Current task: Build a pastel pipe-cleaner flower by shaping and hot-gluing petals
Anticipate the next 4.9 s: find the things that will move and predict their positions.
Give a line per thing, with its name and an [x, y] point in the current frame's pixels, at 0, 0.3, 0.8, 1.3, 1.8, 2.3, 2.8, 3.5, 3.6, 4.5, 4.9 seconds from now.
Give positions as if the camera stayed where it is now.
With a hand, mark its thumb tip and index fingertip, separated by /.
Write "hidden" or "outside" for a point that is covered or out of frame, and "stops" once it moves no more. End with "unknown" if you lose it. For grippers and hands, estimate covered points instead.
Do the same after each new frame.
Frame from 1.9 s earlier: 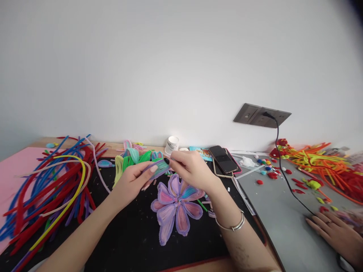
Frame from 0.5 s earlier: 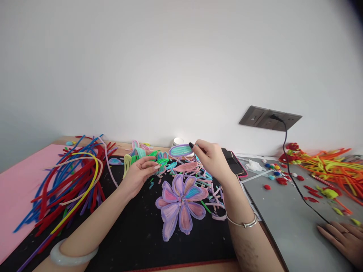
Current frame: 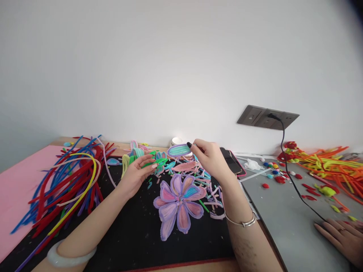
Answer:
teal and purple pipe-cleaner petal: [179, 151] [179, 152] [178, 153] [177, 153] [178, 155] [176, 155] [176, 156] [160, 165] [160, 166] [148, 167] [142, 167]
left hand: [156, 165]/[152, 156] [155, 164]/[152, 157] [155, 165]/[152, 156] [157, 166]/[153, 157] [155, 163]/[152, 159] [152, 160]/[152, 156] [152, 162]/[153, 156] [156, 164]/[158, 175] [156, 163]/[156, 176] unknown
right hand: [192, 146]/[200, 156] [192, 147]/[202, 155] [190, 148]/[201, 157] [190, 148]/[199, 157] [190, 149]/[199, 158] [188, 150]/[197, 158] [188, 150]/[196, 158] [170, 160]/[174, 169] [170, 161]/[174, 170] [187, 165]/[188, 173] [194, 192]/[198, 189]

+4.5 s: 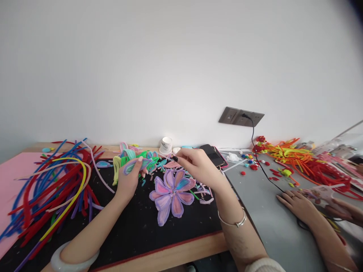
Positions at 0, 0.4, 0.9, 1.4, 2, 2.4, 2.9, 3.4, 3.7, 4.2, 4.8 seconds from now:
pink hot glue gun: [320, 195] [320, 195] [320, 195] [320, 195] [320, 195] [320, 195] [320, 195] [320, 195] [320, 195] [320, 195] [256, 206]
right hand: [178, 159]/[180, 165] [185, 184]/[188, 180] [182, 184]/[186, 182] [180, 183]/[184, 179] [187, 181]/[188, 179] [182, 177]/[185, 173] [171, 175]/[172, 172] [174, 174]/[177, 173] [192, 174]/[188, 171] [220, 242]/[213, 242] [271, 218]/[259, 205]

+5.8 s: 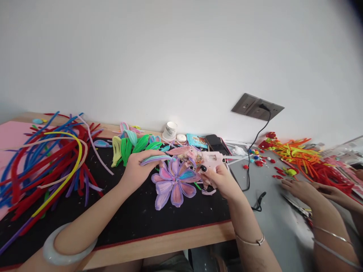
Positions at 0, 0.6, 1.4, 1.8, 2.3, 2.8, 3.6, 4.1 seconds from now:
teal and purple pipe-cleaner petal: [154, 159] [154, 159] [154, 159] [154, 160] [152, 157] [152, 157] [186, 174] [204, 173]
pink hot glue gun: [203, 161] [202, 160] [202, 160] [203, 160] [226, 154] [230, 171] stops
left hand: [161, 159]/[165, 157] [159, 160]/[163, 158] [160, 159]/[163, 158] [159, 160]/[163, 158] [158, 156]/[161, 154] [159, 156]/[161, 155] [187, 176]/[193, 178] [161, 157]/[166, 153]
right hand: [202, 166]/[200, 171] [201, 166]/[204, 174] [201, 166]/[206, 175] [201, 166]/[206, 174] [227, 163]/[224, 156] [234, 181]/[235, 175] [185, 175]/[186, 172] [211, 167]/[206, 164]

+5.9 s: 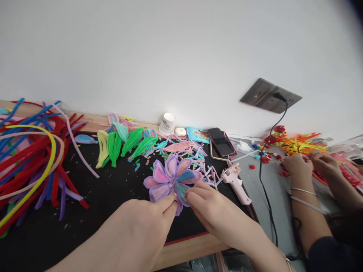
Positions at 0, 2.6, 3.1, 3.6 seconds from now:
right hand: [194, 202]/[193, 213] [187, 170]/[190, 170] [187, 171]/[192, 169] [225, 168]/[224, 162]

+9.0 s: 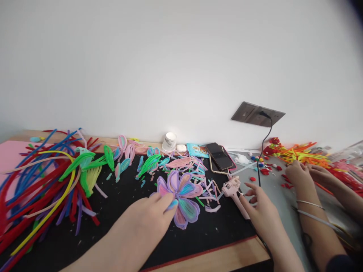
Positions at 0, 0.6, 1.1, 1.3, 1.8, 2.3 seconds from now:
pink hot glue gun: [234, 192] [234, 192] [233, 191] [236, 188] [216, 194] [197, 190]
small blue pipe-cleaner petal: [172, 204] [178, 204] [176, 205] [163, 186] [146, 168] hidden
left hand: [156, 216]/[172, 215] [161, 212]/[170, 216] [161, 214]/[172, 218] [149, 204]/[178, 187] [160, 181]/[159, 171] [169, 171]/[179, 164]
right hand: [238, 194]/[241, 186] [229, 192]/[225, 184] [237, 202]/[239, 192] [240, 201]/[242, 191] [215, 206]/[213, 207] [197, 201]/[201, 209]

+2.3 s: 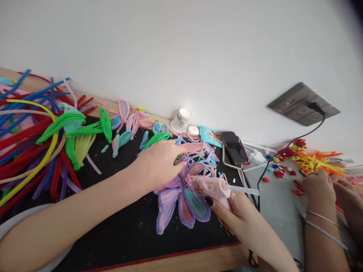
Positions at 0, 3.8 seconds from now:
pink hot glue gun: [213, 187] [277, 208]
right hand: [212, 201]/[215, 210] [205, 181]/[201, 181]

